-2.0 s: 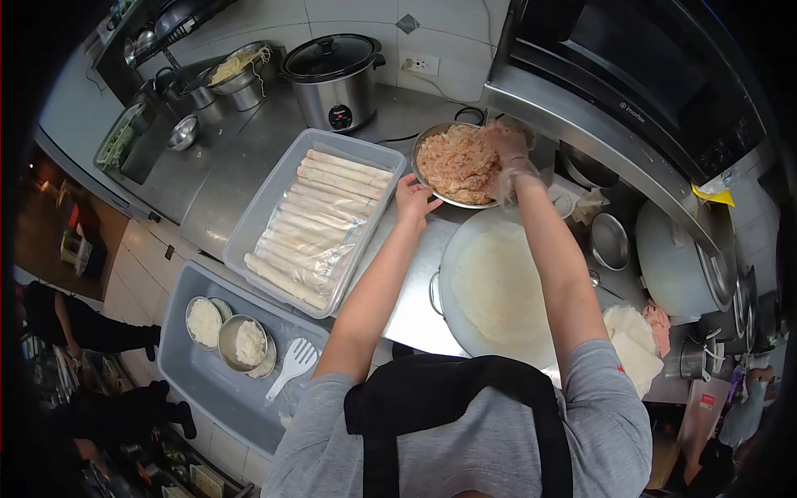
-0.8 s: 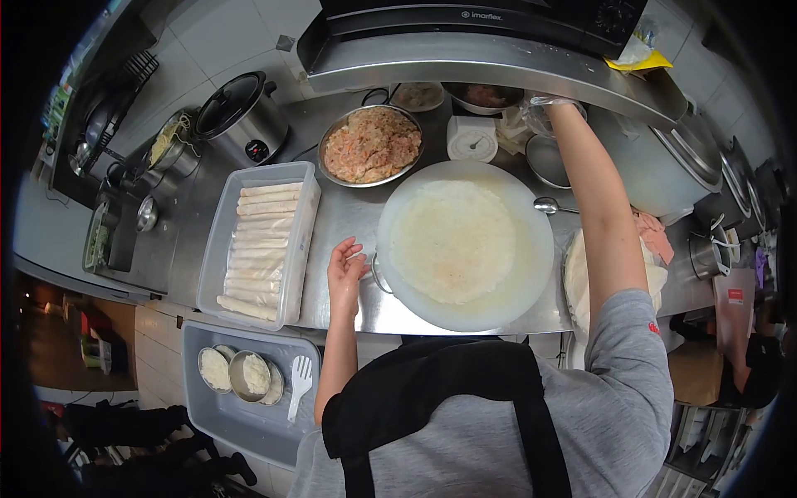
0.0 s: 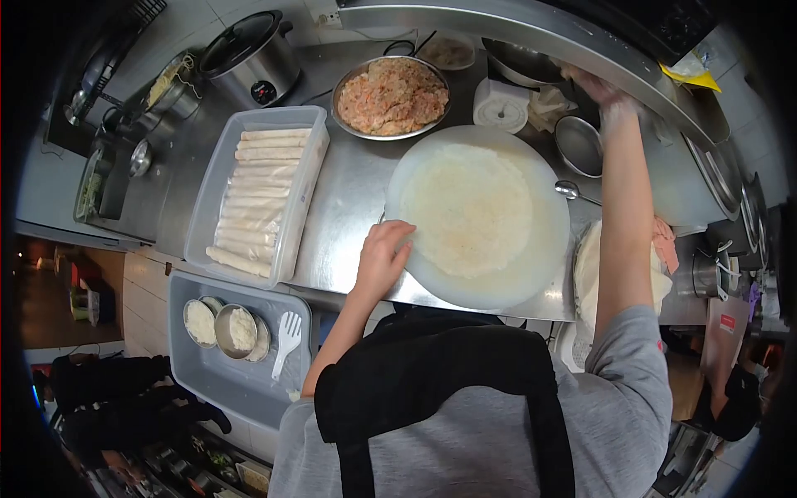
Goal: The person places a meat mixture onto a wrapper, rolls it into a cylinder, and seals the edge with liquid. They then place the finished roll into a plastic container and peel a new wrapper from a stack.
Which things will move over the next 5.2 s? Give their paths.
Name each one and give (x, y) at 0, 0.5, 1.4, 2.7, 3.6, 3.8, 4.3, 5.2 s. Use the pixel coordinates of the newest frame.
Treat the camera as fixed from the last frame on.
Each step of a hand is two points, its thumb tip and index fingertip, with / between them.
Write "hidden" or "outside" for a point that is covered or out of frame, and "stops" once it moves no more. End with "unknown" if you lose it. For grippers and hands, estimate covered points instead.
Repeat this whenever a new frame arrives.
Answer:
portion of pink meat filling: (574, 75) (472, 215) (459, 218) (447, 210) (441, 205) (449, 208) (447, 209) (457, 214)
left hand: (408, 245)/(411, 231) (428, 265)/(433, 251) (429, 270)/(436, 252) (425, 276)/(435, 254) (411, 259)/(415, 238) (425, 267)/(432, 245) (435, 278)/(446, 260) (432, 278)/(437, 268)
right hand: (584, 58)/(560, 55) (466, 199)/(473, 181) (456, 238)/(453, 208) (438, 217)/(447, 206) (433, 229)/(429, 192) (451, 231)/(461, 197) (443, 219)/(452, 207) (413, 209)/(420, 194)

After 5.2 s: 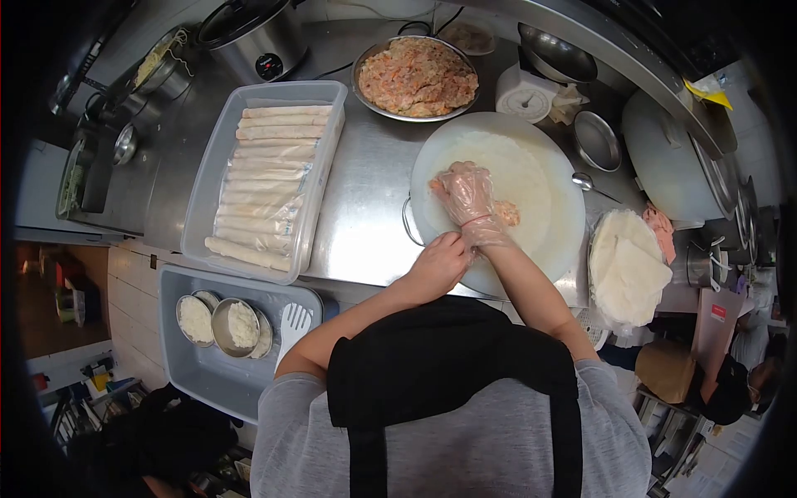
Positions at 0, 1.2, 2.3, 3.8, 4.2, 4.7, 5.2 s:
left hand: (463, 266)/(468, 256) (469, 267)/(480, 254) (457, 219)/(447, 157) stops
right hand: (439, 195)/(447, 180) (459, 202)/(462, 183) (465, 194)/(469, 182) (485, 215)/(492, 194) (484, 220)/(494, 198) (487, 218)/(492, 199) (499, 220)/(504, 195)

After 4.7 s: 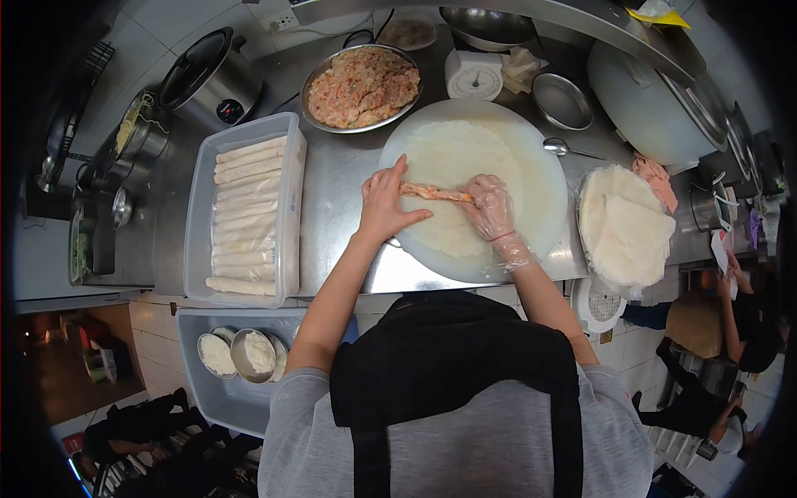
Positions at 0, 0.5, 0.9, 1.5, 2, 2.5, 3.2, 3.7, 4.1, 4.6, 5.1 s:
left hand: (427, 217)/(402, 156) (428, 216)/(403, 157) (428, 216)/(403, 157) (427, 217)/(403, 156) (428, 217)/(403, 156) (427, 217)/(404, 156) (506, 279)/(516, 254) (506, 281)/(518, 255) (516, 286)/(521, 246) (514, 291)/(518, 249) (513, 294)/(518, 249)
right hand: (457, 207)/(459, 187) (470, 206)/(470, 180) (479, 208)/(480, 189) (485, 207)/(484, 181) (490, 214)/(490, 192) (494, 210)/(495, 183) (504, 211)/(503, 193) (515, 204)/(512, 186) (489, 211)/(483, 188) (441, 201)/(442, 186) (413, 197)/(414, 180)

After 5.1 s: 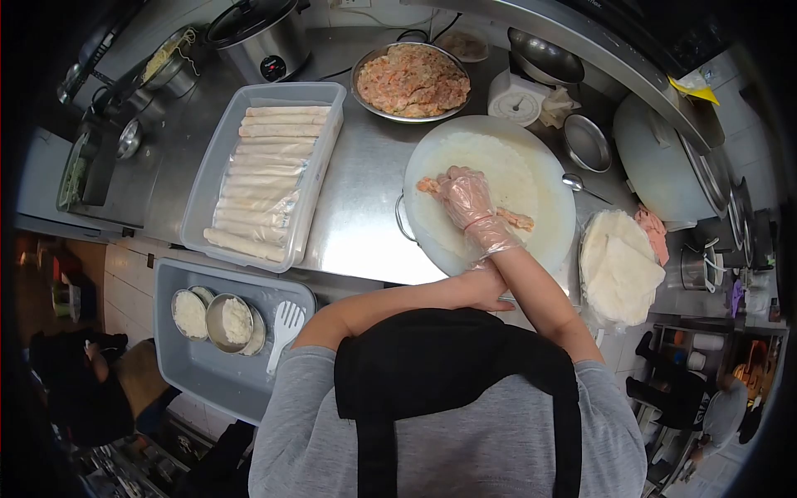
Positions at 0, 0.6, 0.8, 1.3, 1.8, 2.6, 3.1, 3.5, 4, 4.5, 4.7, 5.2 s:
round spring roll wrapper: (477, 199) (477, 199) (477, 199) (477, 199) (477, 199) (477, 199) (477, 199) (477, 199) (477, 198) (479, 190) (482, 178) (477, 173)
left hand: (512, 308)/(523, 267) (479, 296)/(499, 262) (476, 290)/(495, 257) (479, 285)/(493, 256) (474, 287)/(492, 256) (470, 286)/(489, 260) unknown
right hand: (438, 196)/(442, 180) (492, 221)/(495, 203) (518, 228)/(516, 209) (498, 217)/(498, 199) (464, 206)/(473, 186) (509, 226)/(513, 210) (495, 219)/(501, 204) (507, 222)/(514, 203) (527, 233)/(533, 211) (524, 234)/(534, 205) (523, 216)/(533, 192) (499, 193)/(506, 185)

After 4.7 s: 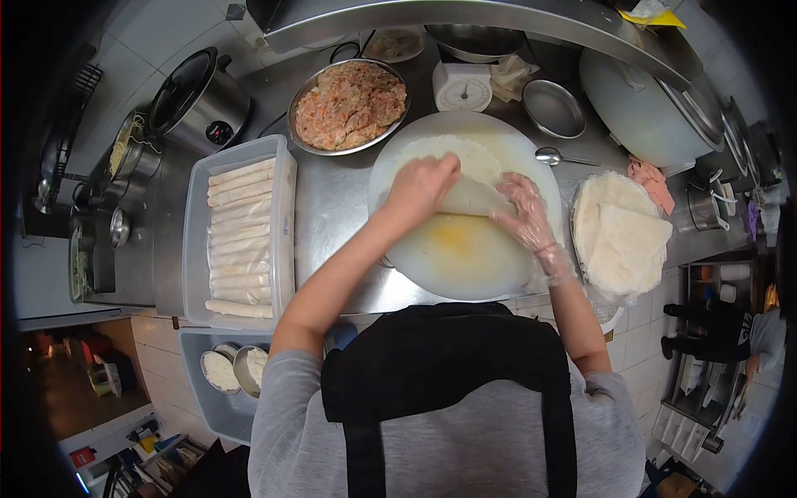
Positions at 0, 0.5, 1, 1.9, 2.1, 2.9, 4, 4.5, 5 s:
left hand: (453, 177)/(448, 173) (439, 214)/(443, 188) (445, 208)/(440, 187) (485, 217)/(481, 197) (467, 217)/(460, 198) (403, 216)/(401, 196) (428, 218)/(423, 201) (446, 219)/(441, 201) (460, 220)/(454, 203)
right hand: (494, 215)/(500, 186) (465, 196)/(470, 186) (500, 189)/(503, 178) (456, 154)/(475, 162) (455, 156)/(473, 162) (403, 157)/(413, 153) (403, 162)/(412, 155) (404, 160)/(412, 154) (439, 160)/(440, 154)

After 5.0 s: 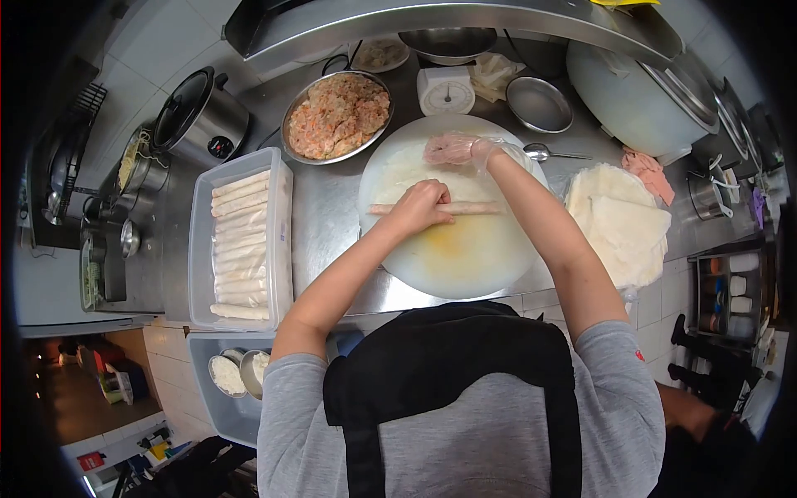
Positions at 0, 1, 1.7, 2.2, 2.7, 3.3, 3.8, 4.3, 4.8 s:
round spring roll wrapper: (435, 194) (434, 198) (437, 198) (432, 204) (430, 192) (432, 187) (432, 176) (434, 214) (436, 213)
left hand: (447, 221)/(441, 204) (493, 222)/(482, 208) (413, 223)/(407, 206) (399, 225)/(399, 208) (402, 211)/(411, 191) (413, 207)/(423, 183) (421, 189)/(434, 171) (432, 234)/(442, 210) (457, 249)/(449, 210)
right hand: (425, 163)/(428, 157) (425, 166)/(427, 159) (430, 165)/(430, 156) (475, 219)/(472, 202) (470, 203)/(465, 194) (465, 187)/(463, 184) (457, 183)/(453, 173) (459, 222)/(459, 211) (529, 103)/(538, 94)

